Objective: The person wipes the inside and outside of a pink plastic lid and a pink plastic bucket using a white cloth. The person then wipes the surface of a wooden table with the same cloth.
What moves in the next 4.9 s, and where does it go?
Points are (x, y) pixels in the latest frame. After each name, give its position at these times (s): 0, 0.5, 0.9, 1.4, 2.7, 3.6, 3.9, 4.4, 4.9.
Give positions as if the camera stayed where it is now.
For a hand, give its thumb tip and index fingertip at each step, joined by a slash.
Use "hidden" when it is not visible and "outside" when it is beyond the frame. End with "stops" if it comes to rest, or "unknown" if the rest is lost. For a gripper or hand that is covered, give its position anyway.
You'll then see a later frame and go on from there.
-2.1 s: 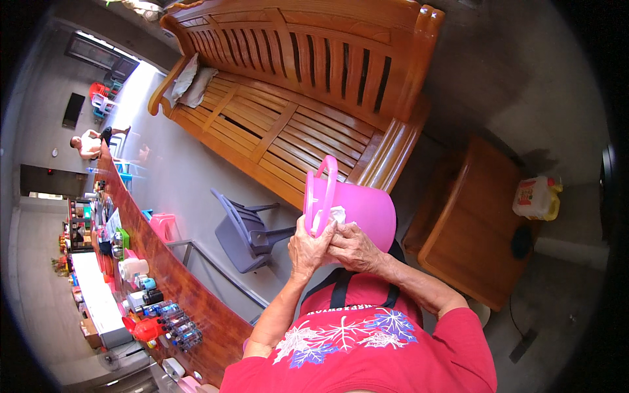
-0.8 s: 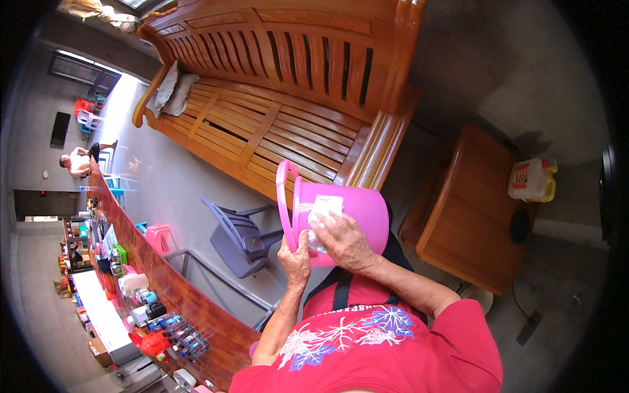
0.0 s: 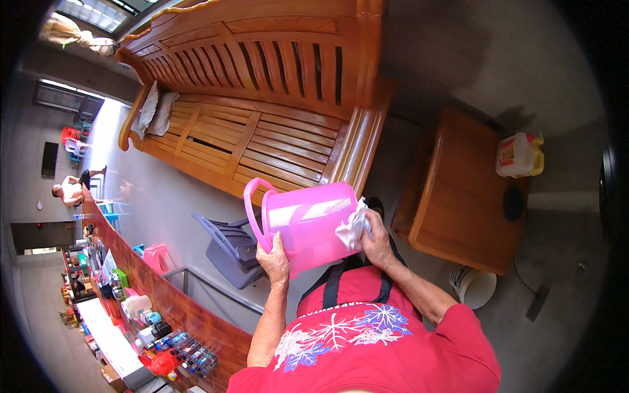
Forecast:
pink plastic bucket: (311, 227) (320, 227) (319, 226) (327, 217) (328, 210) (325, 231) (327, 233) (341, 242) (334, 232)
white cloth: (353, 228) (327, 211) (296, 194) (277, 239) (345, 156) (350, 185) (349, 174) (393, 203) (352, 166)
left hand: (278, 233)/(276, 236) (289, 240)/(285, 241) (290, 243)/(287, 244) (306, 241)/(291, 234) (337, 247)/(333, 231) (354, 282)/(340, 280) (358, 289)/(345, 286) (362, 309)/(354, 299) (350, 296)/(342, 290)
right hand: (363, 228)/(361, 211) (330, 192)/(323, 188) (294, 187)/(299, 186) (280, 249)/(276, 233) (340, 140)/(342, 130) (337, 176)/(338, 158) (339, 171)/(337, 159) (375, 198)/(373, 179) (355, 160)/(352, 162)

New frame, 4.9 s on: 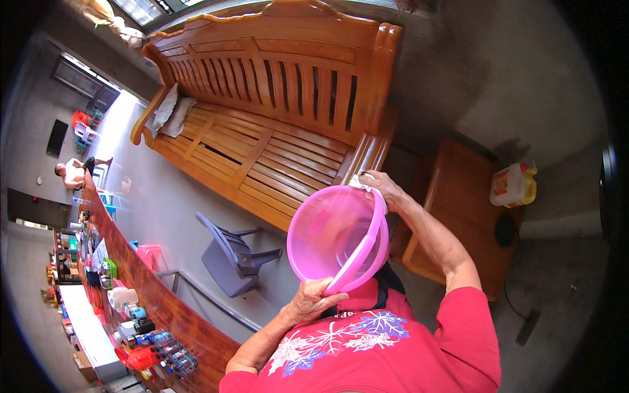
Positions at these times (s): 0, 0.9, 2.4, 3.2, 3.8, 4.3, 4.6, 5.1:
pink plastic bucket: (337, 239) (337, 232) (327, 230) (324, 229) (327, 226) (330, 215) (332, 224) (338, 202)
white cloth: (359, 183) (359, 194) (317, 224) (366, 226) (322, 192) (320, 236) (322, 209) hidden
left hand: (348, 298)/(341, 292) (330, 257)/(315, 236) (309, 254)/(308, 255) (296, 241)/(298, 246) (310, 245)/(310, 246) (296, 216)/(304, 225) (321, 238)/(323, 240) (301, 213)/(290, 206)
right hand: (362, 177)/(358, 179) (366, 199)/(363, 190) (320, 233)/(321, 214) (369, 228)/(365, 220) (325, 188)/(322, 184) (317, 251)/(310, 239) (322, 211)/(322, 198) (329, 219)/(326, 198)

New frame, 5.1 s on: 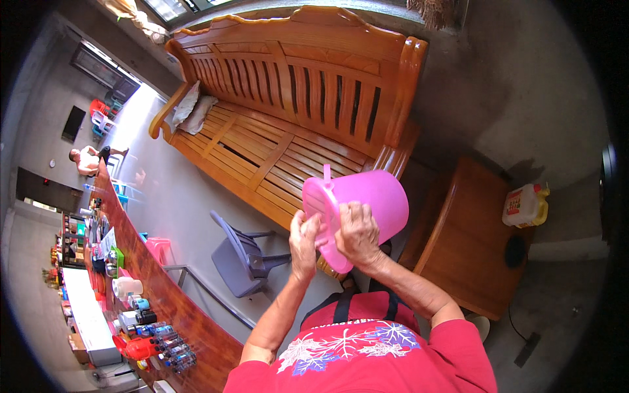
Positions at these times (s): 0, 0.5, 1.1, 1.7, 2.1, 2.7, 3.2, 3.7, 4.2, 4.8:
pink plastic bucket: (356, 212) (348, 216) (353, 226) (344, 227) (321, 230) (299, 234) (311, 252) (309, 260) (309, 265) (310, 269)
white cloth: hidden hidden (345, 215) (381, 209) (354, 225) (342, 226) (300, 256) (356, 232) (309, 241) (344, 257)
left hand: (319, 220)/(308, 213) (320, 214)/(306, 208) (341, 240)/(321, 223) (320, 232)/(306, 223) (269, 233)/(274, 236) (249, 256)/(256, 251) (251, 271)/(260, 265) (250, 280)/(259, 273) stops
right hand: (346, 228)/(345, 207) (328, 263)/(326, 248) (346, 208)/(347, 195) (378, 191)/(380, 193) (350, 237)/(355, 209) (343, 225)/(342, 208) (307, 273)/(289, 268) (353, 234)/(350, 218) (314, 258)/(306, 239) (345, 271)/(344, 259)

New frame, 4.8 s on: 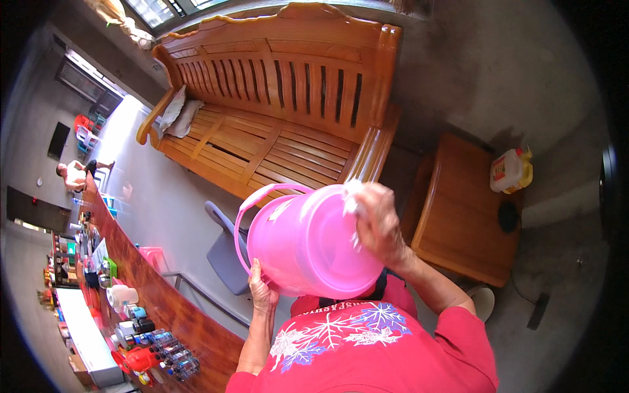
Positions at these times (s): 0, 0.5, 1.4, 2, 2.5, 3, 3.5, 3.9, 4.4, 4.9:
pink plastic bucket: (313, 242) (320, 243) (351, 246) (387, 254) (399, 256) (401, 248) (363, 250) (351, 247) (331, 251) (321, 249)
white cloth: (352, 203) (303, 259) (372, 214) (454, 250) (451, 248) (392, 238) (325, 227) (319, 226) (346, 199) (354, 199)
left hand: (255, 260)/(264, 253) (261, 258)/(272, 253) (290, 250)/(298, 246) (329, 260)/(335, 256) (344, 274)/(352, 282) (366, 269)/(367, 271) (326, 273)/(329, 271) (311, 269)/(312, 270) (272, 270)/(276, 273) (266, 268)/(268, 270)
right hand: (354, 221)/(353, 202) (331, 278)/(313, 270) (371, 230)/(369, 216) (456, 256)/(454, 241) (462, 267)/(458, 259) (406, 241)/(398, 237) (336, 243)/(325, 231) (331, 243)/(324, 225) (338, 203)/(331, 199) (372, 242)/(359, 239)

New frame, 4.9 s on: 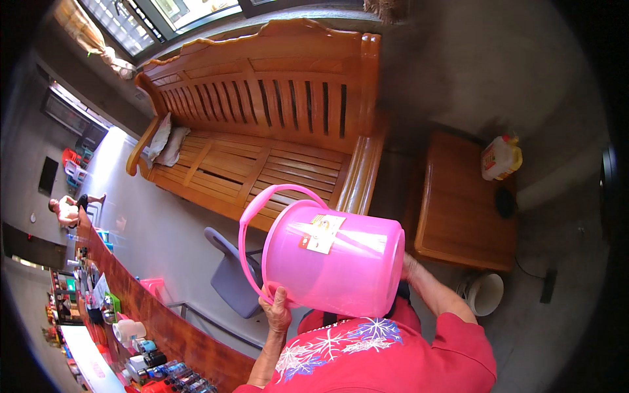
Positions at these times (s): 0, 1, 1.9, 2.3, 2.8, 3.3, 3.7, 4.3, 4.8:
pink plastic bucket: (332, 259) (345, 258) (339, 257) (329, 253) (326, 220) (297, 208) (283, 219) (285, 238) (284, 206)
white cloth: (357, 206) (379, 203) (379, 200) (398, 257) (307, 216) (344, 234) (338, 194) (281, 146) (290, 255)
left hand: (280, 286)/(282, 287) (294, 283)/(295, 285) (286, 284)/(289, 285) (280, 283)/(283, 280) (285, 248)/(292, 238) (257, 252)/(264, 250) (255, 266)/(266, 253) (277, 276)/(285, 263) (259, 255)/(268, 239)
right hand: (379, 246)/(366, 245) (395, 210)/(382, 203) (392, 217)/(384, 205) (400, 250)/(390, 246) (324, 241)/(309, 224) (347, 244)/(347, 228) (345, 208)/(343, 197) (304, 187)/(288, 161) (317, 274)/(300, 271)

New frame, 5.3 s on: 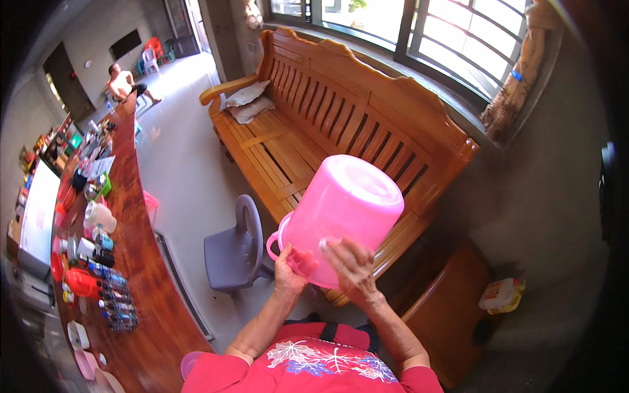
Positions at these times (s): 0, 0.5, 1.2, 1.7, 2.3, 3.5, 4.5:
pink plastic bucket: (339, 221) (331, 230) (331, 242) (361, 266) (410, 292) (470, 281) (466, 291)
white cloth: (326, 245) (354, 226) (371, 236) (396, 264) (411, 321) (460, 315) hidden
left hand: (285, 243)/(292, 249) (294, 247)/(300, 250) (333, 283)/(326, 283) (359, 300)/(357, 292) (368, 296)/(363, 289) (347, 328)/(342, 327) (253, 373)/(251, 375)
right hand: (344, 265)/(331, 249) (354, 251)/(350, 235) (355, 229)/(380, 207) (389, 264)/(398, 254) (409, 312)/(419, 307) (467, 306)/(472, 302) (438, 324)/(436, 326)

